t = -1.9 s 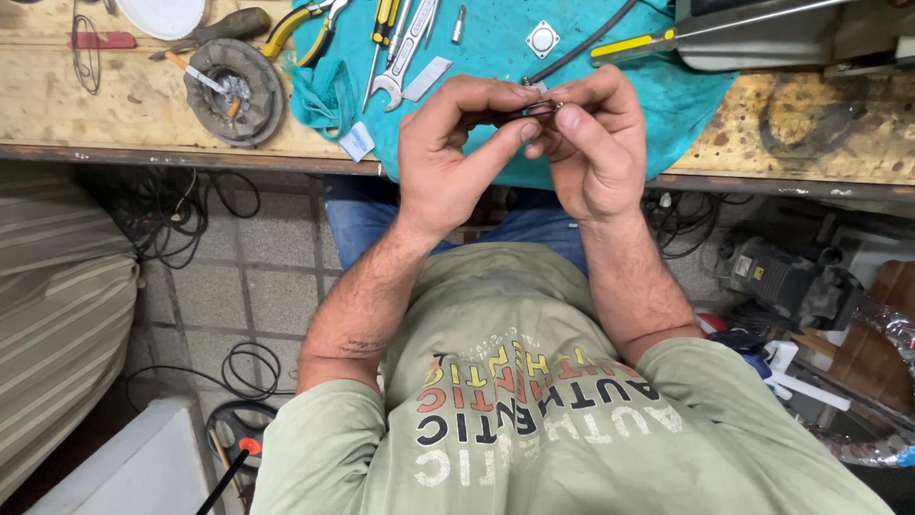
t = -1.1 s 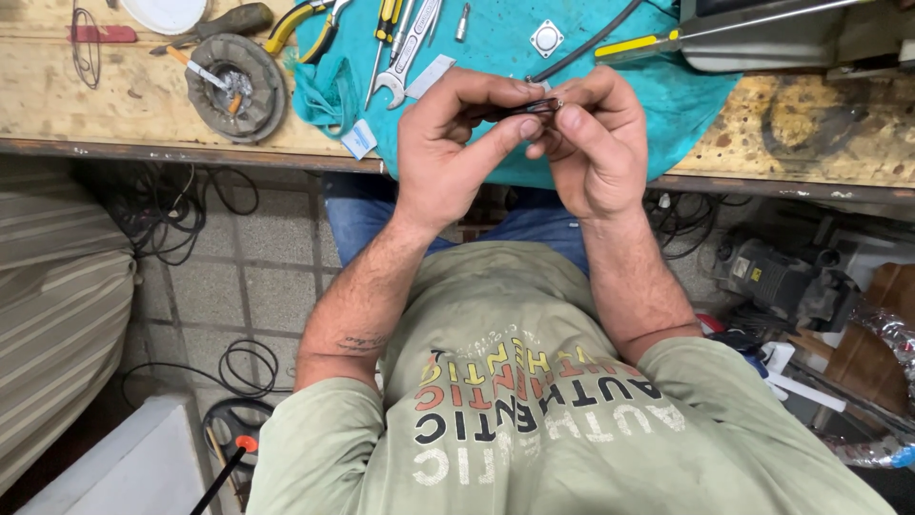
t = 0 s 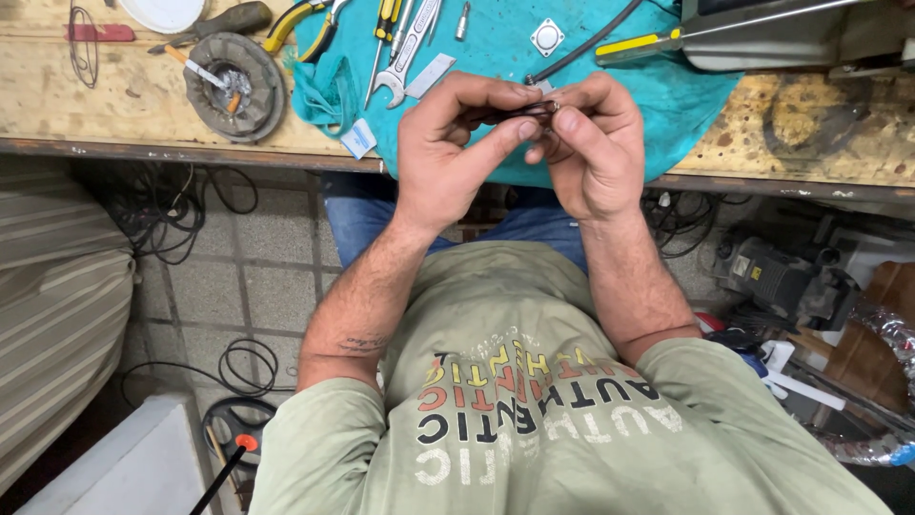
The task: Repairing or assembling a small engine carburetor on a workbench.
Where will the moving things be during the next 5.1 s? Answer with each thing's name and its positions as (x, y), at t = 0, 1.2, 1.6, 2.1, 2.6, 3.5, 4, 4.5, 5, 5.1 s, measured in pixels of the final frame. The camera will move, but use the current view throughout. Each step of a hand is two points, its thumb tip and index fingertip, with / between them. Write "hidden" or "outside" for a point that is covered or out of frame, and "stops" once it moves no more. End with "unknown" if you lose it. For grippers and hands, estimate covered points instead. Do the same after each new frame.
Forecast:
black tweezers: (510, 113) (506, 112) (504, 111) (500, 107) (505, 118) (510, 130) stops
left hand: (527, 135)/(514, 104) (523, 128)/(511, 99) (519, 129)/(507, 99) (519, 125)/(508, 100) (524, 129)/(524, 106) (530, 134)/(531, 115) stops
right hand: (569, 116)/(572, 106) (555, 121)/(557, 86) (545, 126)/(551, 84) (591, 130)/(619, 83) (553, 148)/(580, 101) (544, 148)/(567, 105) stops

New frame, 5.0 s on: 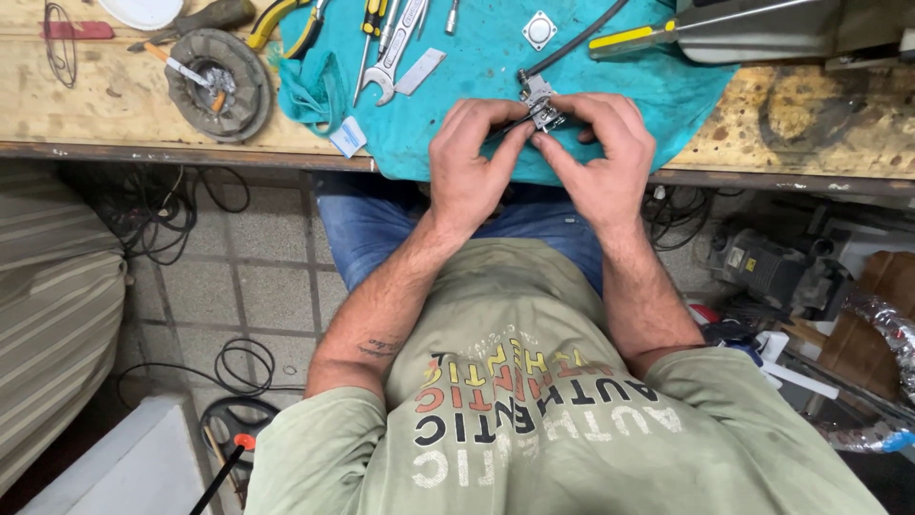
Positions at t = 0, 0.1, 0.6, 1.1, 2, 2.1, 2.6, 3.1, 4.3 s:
black tweezers: (505, 129) (505, 126) (504, 126) (503, 129) (496, 124) (488, 118) (459, 92) (451, 96) (451, 96)
flat metal gauge plate: (419, 70) (419, 70) (419, 70) (419, 70) (419, 70) (419, 70) (419, 70) (419, 70) (509, 124)
left hand: (528, 130)/(521, 111) (527, 130)/(521, 113) (527, 131)/(520, 112) (527, 132)/(520, 113) (514, 130)/(517, 110) (505, 120)/(507, 99) (460, 107)/(457, 101) (457, 93)/(448, 85) (502, 132)/(505, 115)

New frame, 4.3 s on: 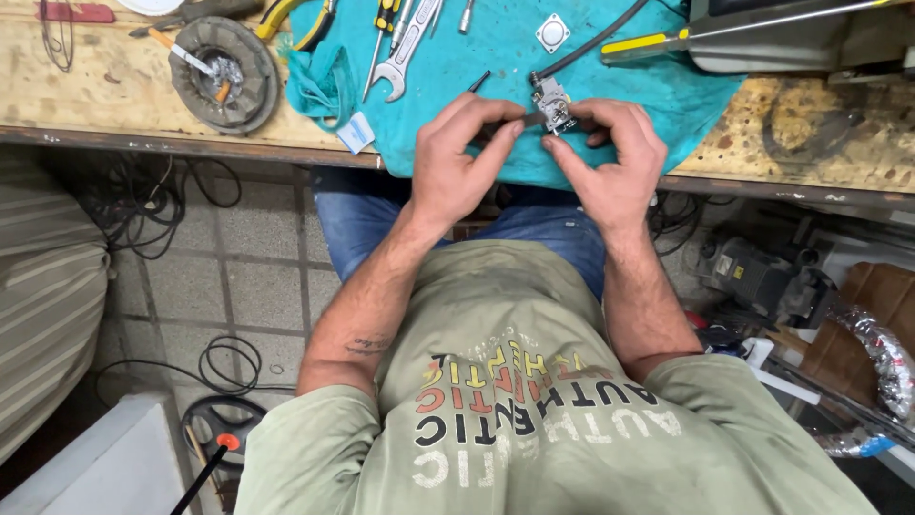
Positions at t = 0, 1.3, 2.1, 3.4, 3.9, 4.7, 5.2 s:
flat metal gauge plate: (523, 122) (537, 113) (539, 112) stops
left hand: (516, 129)/(520, 112) (527, 124)/(528, 106) (530, 123)/(530, 105) (532, 121)/(533, 105) stops

